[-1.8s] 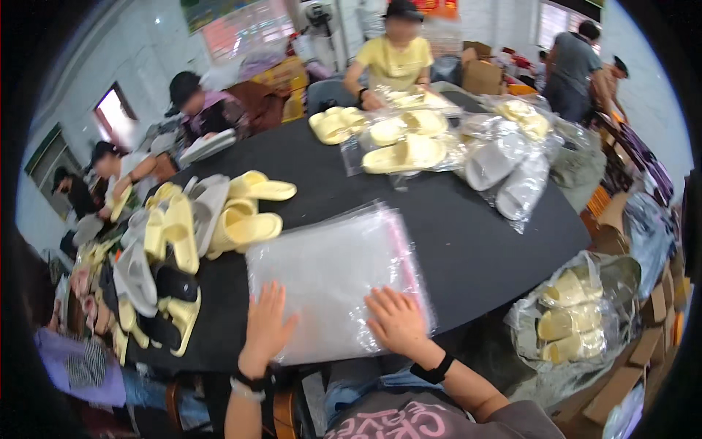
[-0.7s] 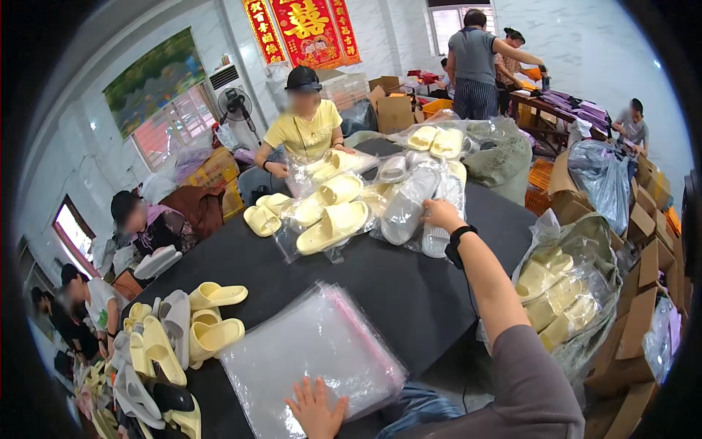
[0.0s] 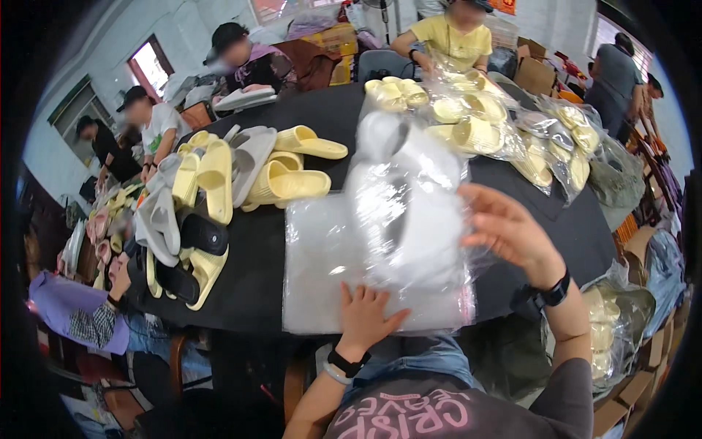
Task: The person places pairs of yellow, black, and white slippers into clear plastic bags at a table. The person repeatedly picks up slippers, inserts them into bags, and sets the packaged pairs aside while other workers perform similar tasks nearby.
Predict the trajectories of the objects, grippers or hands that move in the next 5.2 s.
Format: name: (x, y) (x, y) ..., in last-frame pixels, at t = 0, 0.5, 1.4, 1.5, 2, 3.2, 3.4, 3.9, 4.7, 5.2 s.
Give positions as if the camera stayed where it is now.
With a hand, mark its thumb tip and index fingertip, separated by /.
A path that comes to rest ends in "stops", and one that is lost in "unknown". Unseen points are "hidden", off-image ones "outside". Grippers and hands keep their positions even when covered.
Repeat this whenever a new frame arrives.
pair of light gray slippers: (408, 203) (383, 268) (380, 261) (377, 260) (378, 259) (417, 250) (491, 238) (385, 243) (381, 265) (371, 268)
clear plastic bag: (411, 209) (388, 265) (388, 262) (382, 260) (397, 260) (382, 264) (384, 263) (376, 259) stops
left hand: (408, 311)/(390, 281) (407, 319)/(391, 289) (317, 290)/(306, 271) (329, 286)/(317, 265) (313, 282)/(301, 265) (290, 271)/(293, 258) (295, 272)/(298, 258) (299, 280)/(297, 265) (389, 298)/(386, 275) (373, 281)/(361, 261)
right hand: (476, 219)/(458, 191) (463, 276)/(481, 242) (477, 260)/(444, 268) (460, 250)/(440, 247) (431, 277)/(416, 265) (439, 257)/(440, 258) (507, 245)/(507, 250) (418, 274)/(417, 263) (433, 285)/(438, 261) (433, 286)/(439, 257)

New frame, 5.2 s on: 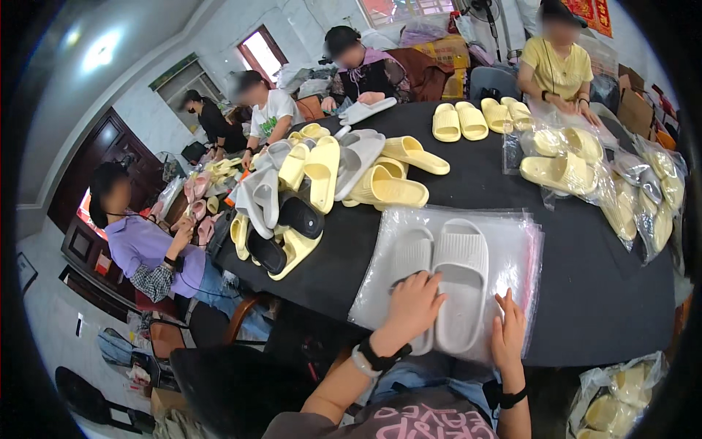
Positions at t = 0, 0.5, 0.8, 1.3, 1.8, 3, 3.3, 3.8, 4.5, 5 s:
pair of light gray slippers: (441, 283) (277, 178) (258, 176) (262, 170) stops
pair of yellow slippers: (560, 160) (560, 160) (560, 160) (560, 160) (560, 160) (567, 133) (547, 151) (447, 252) (445, 274) (445, 274)
clear plastic bag: (557, 164) (557, 164) (557, 164) (557, 164) (557, 164) (566, 122) (542, 137) (461, 246) (457, 272) (454, 277)
left hand: (443, 297)/(438, 275) (276, 176)/(275, 168) (292, 169)/(286, 151) (407, 297)/(401, 271) (406, 296)/(400, 269) (404, 297)/(399, 270) (406, 297)/(400, 271) (409, 298)/(403, 274) (373, 306)/(366, 280) (375, 300)/(371, 284)
right hand: (495, 317)/(510, 290) (493, 320)/(509, 293) (491, 323)/(508, 295) (479, 324)/(493, 299) (510, 330)/(526, 304) (575, 132)/(575, 128) (578, 70)/(574, 65) (576, 167)/(573, 158) (514, 308)/(535, 278) (525, 325)/(524, 316)

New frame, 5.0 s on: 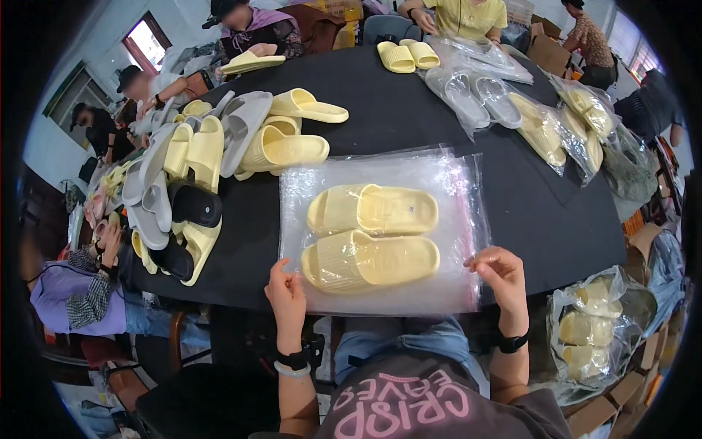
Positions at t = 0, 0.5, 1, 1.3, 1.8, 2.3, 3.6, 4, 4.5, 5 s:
pair of yellow slippers: (371, 237) (367, 240) (363, 240) (433, 223) (522, 212) (393, 250) (183, 185) (163, 138) stops
left hand: (298, 277)/(288, 261) (314, 248)/(305, 224) (316, 248)/(307, 228) (328, 250)/(310, 228) (325, 269)/(304, 246) unknown
right hand: (475, 267)/(471, 258) (424, 261)/(407, 249) (368, 258)/(356, 251) (444, 239)/(431, 225) (533, 239)/(532, 222) (381, 268)/(382, 239) (443, 272)/(445, 238) (434, 274)/(441, 241) (415, 288)/(417, 257) (405, 288)/(410, 257)

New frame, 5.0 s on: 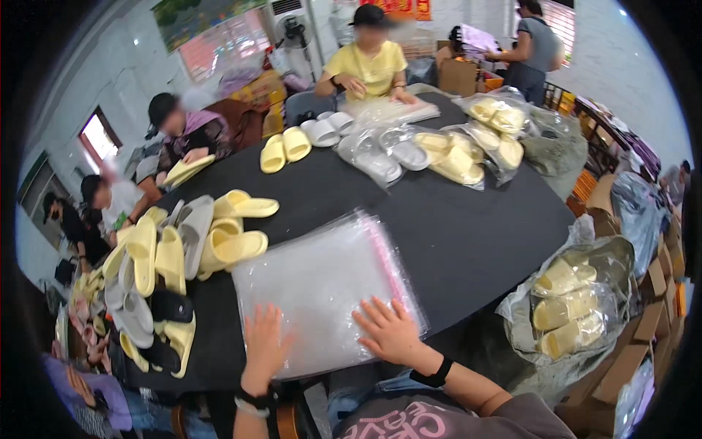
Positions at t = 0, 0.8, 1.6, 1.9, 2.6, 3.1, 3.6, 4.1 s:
pair of yellow slippers: (496, 145) (509, 145) (517, 137) (494, 108) (315, 271) (300, 302) (298, 308) (302, 312)
clear plastic bag: (496, 150) (507, 149) (512, 132) (494, 125) (334, 273) (315, 298) (308, 309) (318, 308)
left hand: (293, 335)/(277, 310) (329, 342)/(316, 318) (331, 345)/(314, 319) (342, 347)/(319, 320) (350, 345)/(326, 317) (350, 347)/(330, 323) (315, 349)/(308, 331) (240, 377)/(228, 365)
right hand: (362, 340)/(357, 313) (505, 161)/(505, 163) (535, 129)/(534, 127) (515, 123)/(515, 128) (358, 323)/(348, 292) (349, 343)/(310, 323) (404, 333)/(396, 298) (397, 329)/(402, 309)

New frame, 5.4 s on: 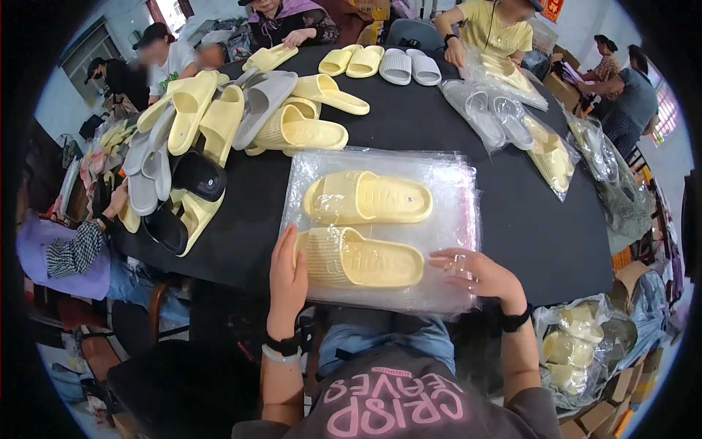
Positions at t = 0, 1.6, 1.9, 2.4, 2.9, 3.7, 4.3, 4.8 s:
pair of yellow slippers: (363, 227) (361, 240) (386, 229) (386, 231) (307, 223) (265, 65) stops
clear plastic bag: (378, 233) (401, 225) (401, 225) (401, 225) (401, 225) (401, 225) (393, 223) (408, 231)
left hand: (300, 251)/(293, 229) (327, 253)/(317, 229) (318, 249)/(315, 227) (377, 253)/(375, 227) (295, 242)/(287, 226) (287, 136)/(286, 109) (306, 218)/(296, 191) (283, 217)/(272, 200)
right hand: (450, 285)/(432, 267) (384, 274)/(385, 243) (381, 270)/(385, 235) (419, 281)/(432, 248) (413, 284)/(422, 252) (409, 282)/(418, 255) (425, 279)/(443, 248) (468, 258)/(487, 233)

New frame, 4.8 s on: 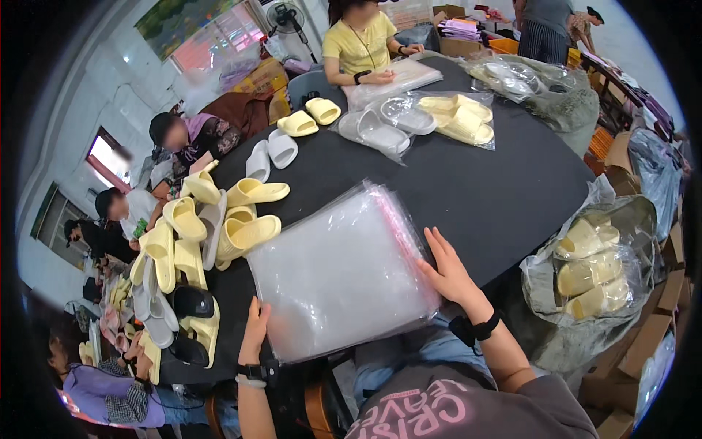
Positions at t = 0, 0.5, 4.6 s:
clear plastic bag: (340, 274) (347, 267) (354, 270)
stack of clear plastic bags: (340, 277) (347, 270) (354, 270)
left hand: (268, 305)/(257, 296) (301, 323)/(275, 296) unknown
right hand: (419, 263)/(429, 230) (410, 281)/(420, 250) unknown

